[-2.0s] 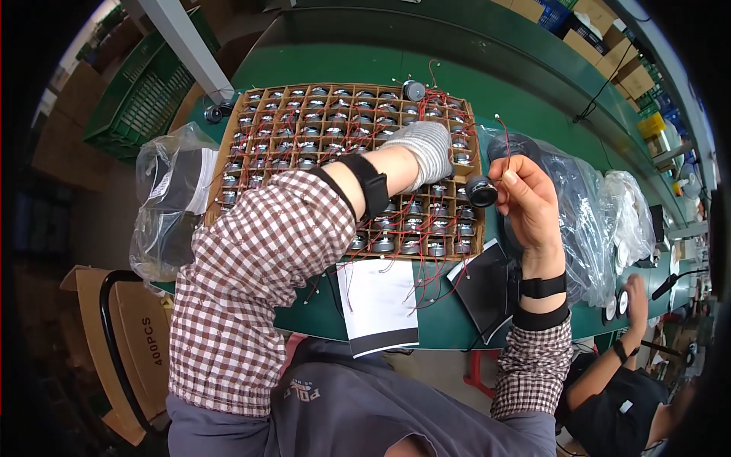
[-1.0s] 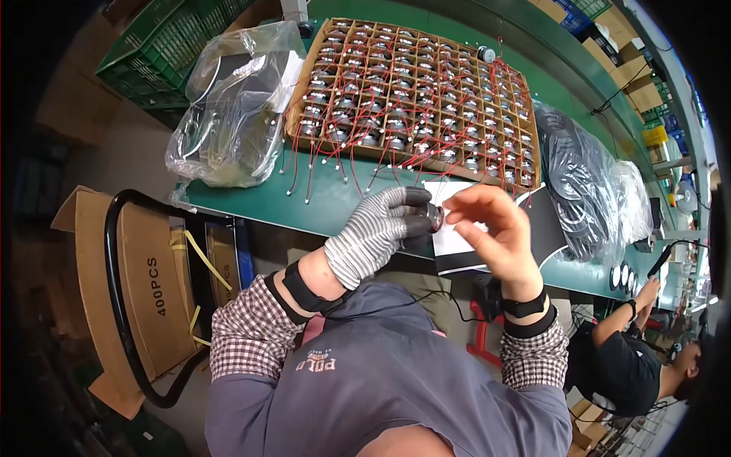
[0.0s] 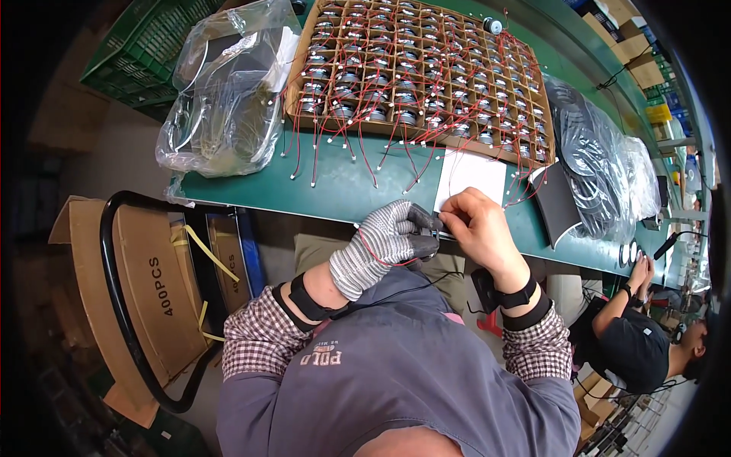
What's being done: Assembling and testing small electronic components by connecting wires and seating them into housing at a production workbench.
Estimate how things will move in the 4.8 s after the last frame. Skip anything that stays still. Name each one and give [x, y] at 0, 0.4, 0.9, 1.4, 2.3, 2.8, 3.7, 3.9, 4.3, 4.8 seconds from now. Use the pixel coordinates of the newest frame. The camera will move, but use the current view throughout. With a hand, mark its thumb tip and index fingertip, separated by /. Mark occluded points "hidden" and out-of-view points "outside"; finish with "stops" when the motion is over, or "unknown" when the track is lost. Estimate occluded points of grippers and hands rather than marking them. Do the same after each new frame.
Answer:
small round speaker with red wire: [429, 236] [429, 239] [428, 242] [417, 238] [416, 226] [415, 227] [389, 207] [389, 207] [382, 191] [396, 200]
black foam strip: hidden hidden [450, 223] [520, 191] [427, 225] [425, 225] [426, 210] [427, 207] [426, 209] [432, 209]
left hand: [433, 248]/[428, 229] [435, 250]/[429, 230] [434, 256]/[428, 236] [427, 234]/[420, 225] [403, 210]/[409, 204] [401, 212]/[410, 205] [405, 219]/[385, 186] [401, 218]/[385, 185] [380, 195]/[378, 168] [379, 192]/[390, 176]
right hand: [449, 217]/[450, 212] [450, 219]/[453, 216] [462, 211]/[468, 212] [542, 191]/[536, 195] [433, 228]/[438, 230] [431, 226]/[436, 229] [430, 236]/[462, 240] [424, 231]/[456, 237] [466, 231]/[474, 232] [467, 218]/[468, 220]

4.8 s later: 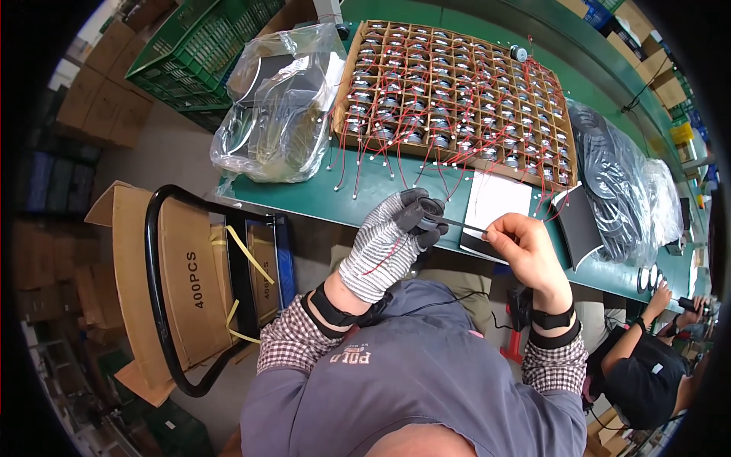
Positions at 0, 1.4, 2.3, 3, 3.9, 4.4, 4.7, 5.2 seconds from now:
small round speaker with red wire: [428, 215] [438, 240] [449, 234] [524, 195] [553, 124] hidden hidden hidden
black foam strip: [460, 225] [430, 218] [447, 220] hidden hidden hidden hidden hidden
left hand: [413, 206]/[423, 193] [428, 233]/[448, 218] [459, 243]/[463, 216] [536, 198]/[524, 177] [557, 124]/[549, 116] [562, 127]/[549, 116] [562, 123]/[551, 115] [554, 123]/[546, 118]
right hand: [492, 234]/[493, 238] [439, 219]/[436, 207] [450, 252]/[440, 215] [549, 177]/[524, 159] [542, 102]/[546, 107] [593, 108]/[591, 114] [602, 108]/[599, 114] [613, 107]/[609, 114]

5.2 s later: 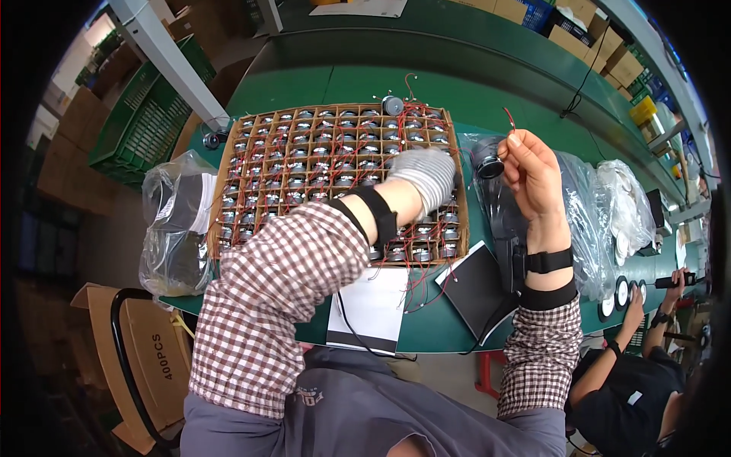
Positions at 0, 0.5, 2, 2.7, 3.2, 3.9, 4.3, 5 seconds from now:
small round speaker with red wire: [489, 166] [409, 266] [336, 343] [328, 343] [319, 342] stops
black foam strip: hidden hidden hidden [450, 303] [324, 342] [322, 338] stops
left hand: [446, 176]/[438, 171] [405, 245]/[414, 263] [339, 355]/[338, 336] [333, 350]/[335, 335] [308, 330]/[317, 330] [304, 328]/[312, 325] [305, 326]/[312, 321] [308, 326]/[316, 318]
right hand: [512, 137]/[507, 149] [421, 232]/[424, 232] [353, 326]/[356, 323] [462, 294]/[457, 292] [328, 345]/[337, 345] [323, 340]/[330, 342] stops

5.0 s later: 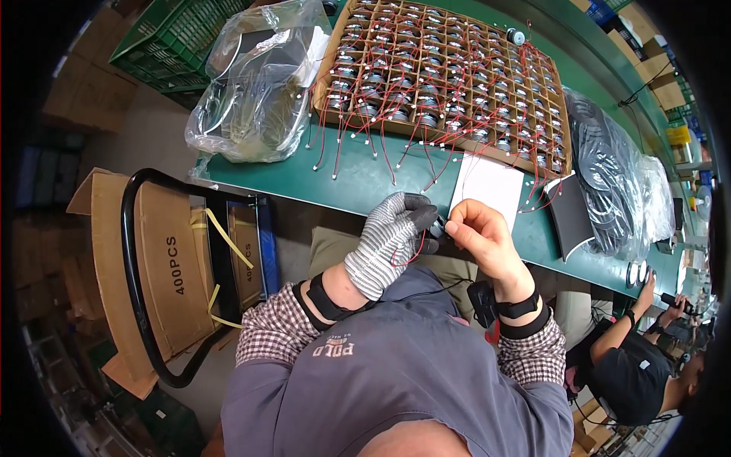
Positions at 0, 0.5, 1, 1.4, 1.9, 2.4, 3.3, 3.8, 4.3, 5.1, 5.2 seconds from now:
small round speaker with red wire: [435, 226] [423, 203] [411, 194] [403, 182] [423, 187] [407, 181] [433, 222] [430, 224] [437, 225] [463, 204] [460, 202]
black foam strip: [443, 224] [463, 230] [450, 197] [450, 210] [460, 201] [452, 217] [431, 195] [428, 200] [436, 201] hidden hidden
left hand: [428, 210]/[429, 205] [431, 215]/[421, 187] [422, 207]/[405, 174] [400, 182]/[398, 164] [406, 181]/[419, 173] [396, 178]/[403, 167] [427, 205]/[445, 198] [413, 199]/[444, 201] [433, 201]/[452, 201] [458, 232]/[466, 206] [461, 229]/[468, 204]
right hand: [449, 228]/[454, 232] [478, 211]/[481, 219] [463, 220]/[479, 226] [488, 231]/[495, 235] [488, 211]/[495, 218] [484, 243]/[493, 247] [438, 189]/[448, 190] [437, 198]/[442, 198] [439, 197]/[454, 197] [452, 218]/[450, 185] [457, 215]/[454, 184]

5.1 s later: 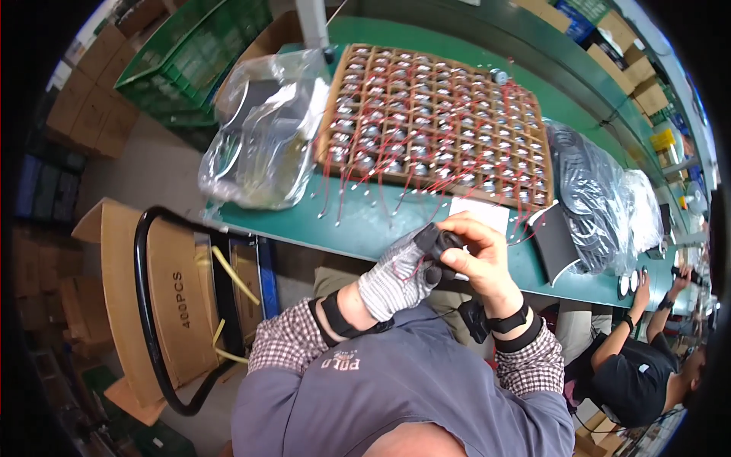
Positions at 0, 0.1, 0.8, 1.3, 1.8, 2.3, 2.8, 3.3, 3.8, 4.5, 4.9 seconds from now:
small round speaker with red wire: [449, 246] [446, 245] [522, 196] [529, 148] hidden hidden hidden hidden hidden hidden hidden
small round speaker with red wire: hidden hidden hidden hidden [554, 100] [565, 146] [530, 191] [441, 240] [424, 255] [427, 286] [425, 280]
black foam strip: hidden hidden hidden hidden hidden hidden hidden hidden hidden [446, 269] [529, 233]
left hand: [446, 270]/[452, 247] [448, 267]/[453, 245] [527, 176]/[516, 170] [540, 135]/[527, 130] [535, 134]/[519, 129] [528, 137]/[521, 132] [539, 171]/[533, 184] [448, 239]/[450, 233] [418, 242]/[426, 236] [433, 299]/[433, 278] [429, 287]/[435, 270]
right hand: [439, 260]/[436, 230] [443, 257]/[440, 229] [539, 142]/[536, 138] [523, 128]/[527, 127] [566, 107]/[565, 108] [578, 138]/[579, 139] [548, 171]/[549, 175] [462, 263]/[468, 265] [452, 266]/[454, 262] [452, 262]/[459, 260] [554, 223]/[547, 227]

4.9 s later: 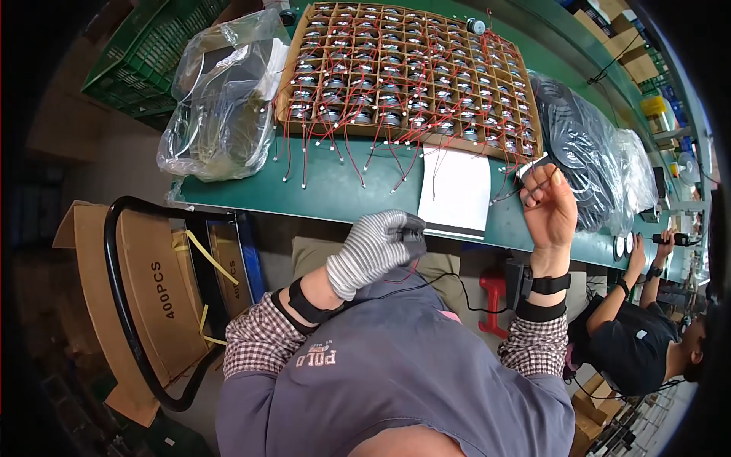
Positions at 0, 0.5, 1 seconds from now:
small round speaker with red wire: [411, 240] [410, 227] [405, 226]
black foam strip: [525, 186] [421, 228] [414, 224]
left hand: [416, 247]/[422, 229] [406, 215]/[418, 209] [398, 213]/[413, 208]
right hand: [553, 176]/[545, 180] [429, 227]/[435, 229] [421, 226]/[430, 227]

